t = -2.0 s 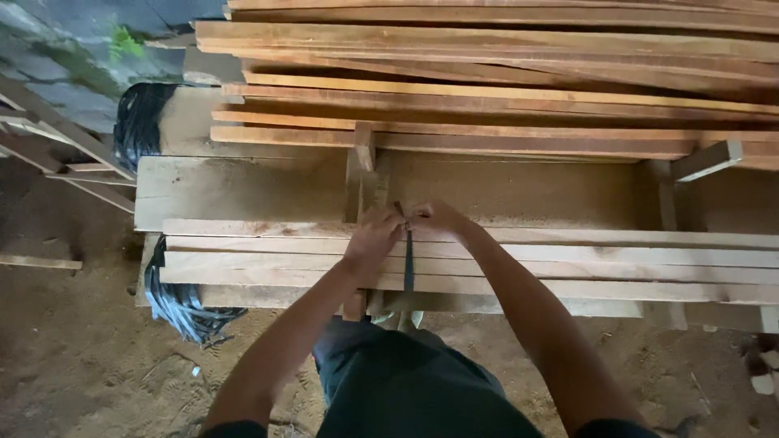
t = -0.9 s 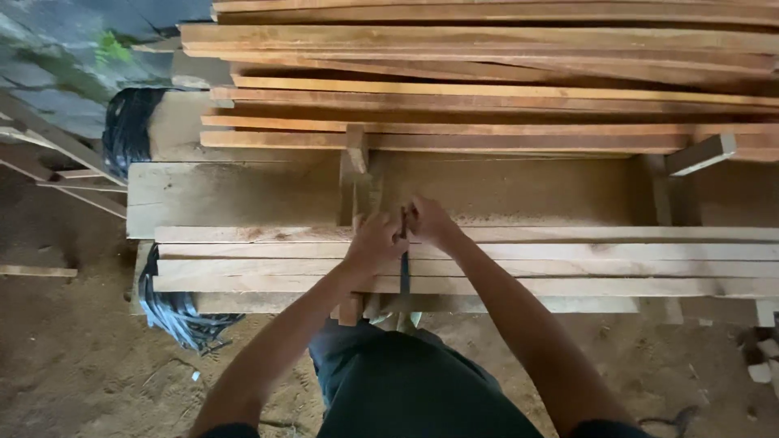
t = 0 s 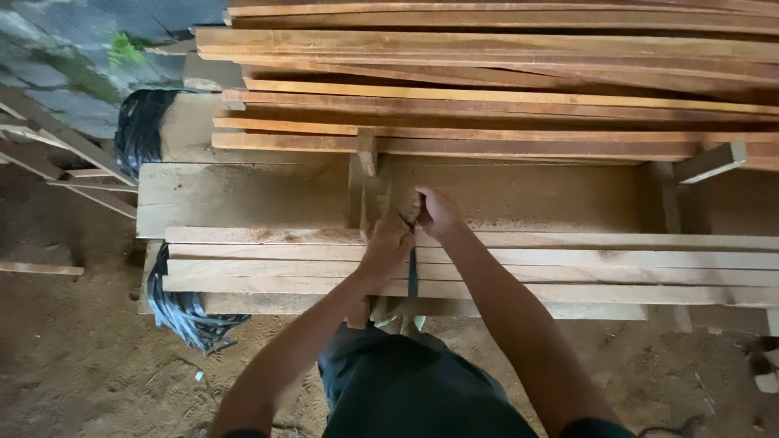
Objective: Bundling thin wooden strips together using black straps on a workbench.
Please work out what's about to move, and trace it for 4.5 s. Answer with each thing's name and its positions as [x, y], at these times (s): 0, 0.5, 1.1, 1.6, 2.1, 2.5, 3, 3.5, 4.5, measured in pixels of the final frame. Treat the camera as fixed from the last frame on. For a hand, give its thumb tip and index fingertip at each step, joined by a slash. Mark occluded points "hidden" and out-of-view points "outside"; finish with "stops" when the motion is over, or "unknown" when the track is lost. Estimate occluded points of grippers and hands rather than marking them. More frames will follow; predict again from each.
bundle of pale wooden strips: [543, 266] [543, 266] [543, 266] [545, 266] [534, 270] [539, 270] [514, 285] [520, 284] [535, 270]
left hand: [417, 224]/[406, 245] [418, 240]/[406, 251] [403, 234]/[409, 210] [377, 219]/[366, 229] [372, 220]/[363, 236] [364, 243]/[363, 230] [251, 263]/[252, 232] [260, 305]/[235, 247] [263, 293]/[248, 235]
right hand: [417, 186]/[414, 194] [406, 190]/[410, 200] [430, 201]/[432, 205] [421, 208]/[429, 215] [412, 205]/[427, 221] [414, 225]/[425, 224] [364, 230]/[387, 211] [292, 244]/[329, 226] [286, 240]/[291, 212]

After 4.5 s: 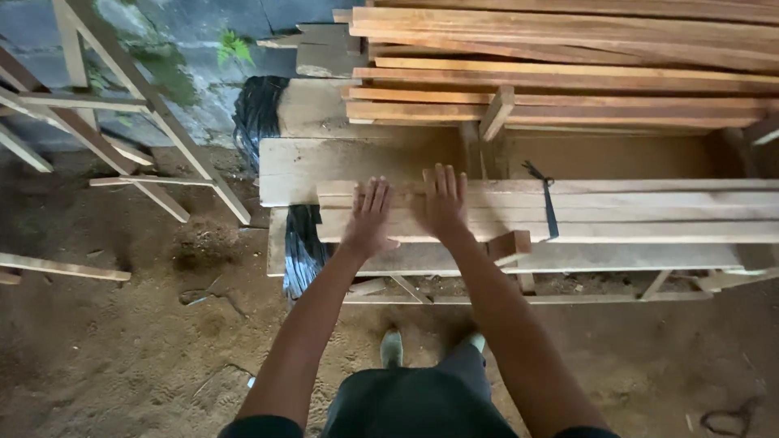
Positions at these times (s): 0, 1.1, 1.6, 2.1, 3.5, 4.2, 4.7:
black tying strap: hidden hidden [328, 231] [433, 229] [617, 216] [616, 167] [672, 153]
left hand: [394, 246]/[389, 188] [316, 243]/[289, 237] [334, 211]/[326, 211] [439, 237]/[435, 233] [569, 201]/[575, 203] [569, 151]/[575, 156] [671, 145]/[672, 146]
right hand: [416, 196]/[425, 168] [418, 212]/[428, 180] [415, 214]/[428, 180] [426, 230]/[426, 216] [675, 239]/[662, 240] [730, 200]/[722, 203] outside

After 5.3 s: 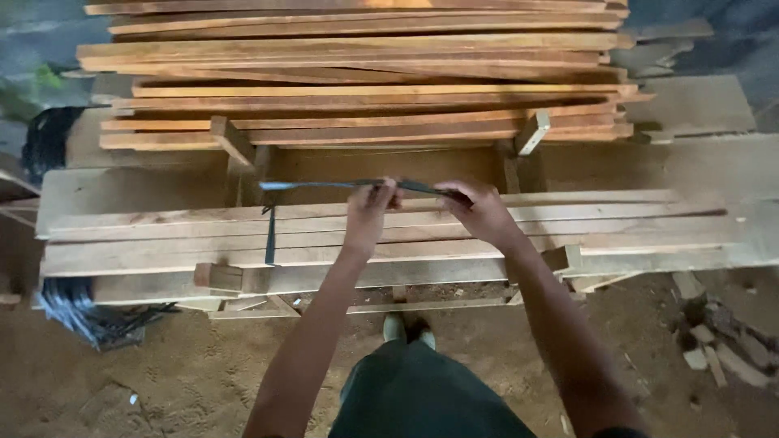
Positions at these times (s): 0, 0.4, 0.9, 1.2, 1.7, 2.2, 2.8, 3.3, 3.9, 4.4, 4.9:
black tying strap: [408, 185] [405, 181] [454, 171] [474, 164] [513, 158] [506, 157] [520, 160] [518, 173] [525, 170] [517, 189] [515, 203]
left hand: [392, 180]/[399, 185] [376, 174]/[383, 178] [425, 164]/[431, 163] [431, 165]/[435, 163] [428, 204]/[420, 194] [436, 220]/[437, 204] [421, 277]/[431, 259] [454, 247]/[450, 243] [462, 260]/[462, 258] [478, 274]/[476, 261] [507, 266]/[501, 263]
right hand: [442, 204]/[435, 188] [475, 190]/[462, 181] [503, 183]/[491, 173] [512, 169]/[506, 161] [531, 158]/[527, 155] [523, 150]/[518, 151] [491, 166]/[493, 144] [484, 181]/[482, 181] [479, 164]/[492, 174] [514, 199]/[519, 207] [528, 233]/[516, 213]

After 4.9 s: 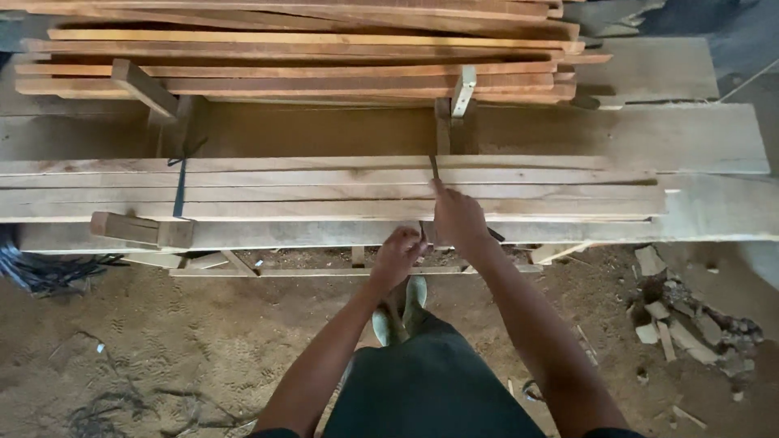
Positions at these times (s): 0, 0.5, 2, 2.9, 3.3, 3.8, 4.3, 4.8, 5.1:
black tying strap: [435, 174] [435, 177] [428, 176] [425, 184] [425, 185] [427, 191] [419, 189] stops
left hand: [425, 238]/[423, 237] [431, 236]/[434, 240] [434, 153]/[424, 152] [429, 158]/[423, 151] [428, 156]/[428, 149] [437, 169]/[433, 164] [425, 162]/[428, 165] [428, 164]/[416, 170] [431, 147]/[414, 160]
right hand: [444, 206]/[434, 185] [440, 189]/[434, 189] [440, 147]/[443, 147] [445, 149]/[447, 143] [438, 154]/[436, 146] [442, 166]/[441, 159] [440, 158]/[442, 152] [440, 156]/[440, 147] [436, 152]/[441, 142]

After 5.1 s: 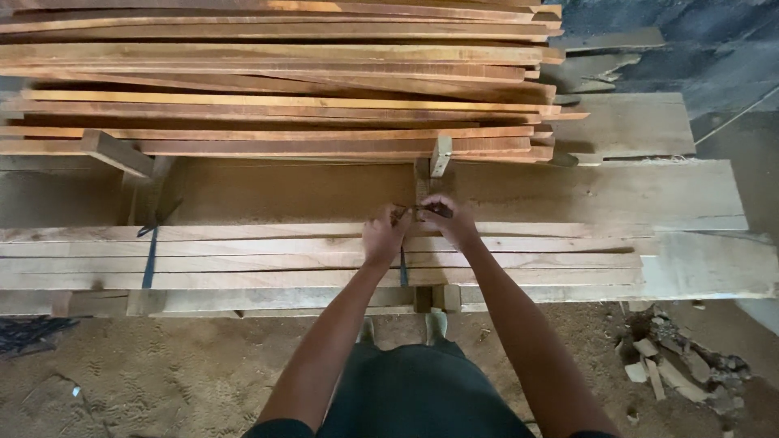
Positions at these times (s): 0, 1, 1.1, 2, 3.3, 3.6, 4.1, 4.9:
left hand: [412, 208]/[396, 217] [400, 214]/[402, 222] [407, 203]/[410, 215] [395, 208]/[397, 203] [406, 210]/[406, 211] [406, 209]/[404, 218] [406, 202]/[401, 222] [408, 214]/[404, 217]
right hand: [418, 215]/[423, 203] [427, 204]/[436, 200] [428, 203]/[436, 199] [420, 196]/[422, 194] [422, 210]/[425, 196] [422, 197]/[425, 195] [410, 209]/[413, 196] [419, 200]/[425, 205]

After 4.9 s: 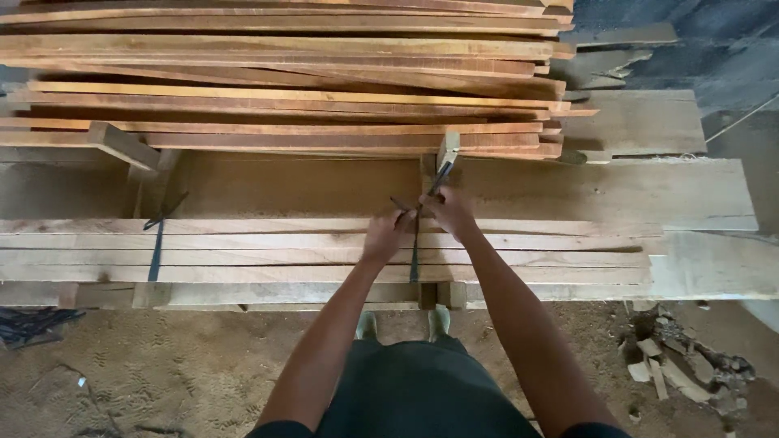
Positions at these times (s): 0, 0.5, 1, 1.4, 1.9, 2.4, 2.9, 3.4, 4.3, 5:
left hand: [412, 211]/[408, 215] [413, 233]/[403, 241] [408, 198]/[407, 202] [401, 190]/[405, 206] [403, 189]/[403, 198] [400, 207]/[403, 231] [402, 216]/[407, 237] [392, 207]/[410, 216] [401, 219]/[410, 235] [391, 194]/[388, 210]
right hand: [423, 197]/[430, 203] [426, 196]/[431, 202] [412, 178]/[412, 195] [413, 174]/[410, 188] [427, 171]/[420, 185] [435, 172]/[438, 183] [405, 169]/[408, 183] [400, 178]/[406, 189] [394, 173]/[403, 187] [395, 172]/[406, 187]

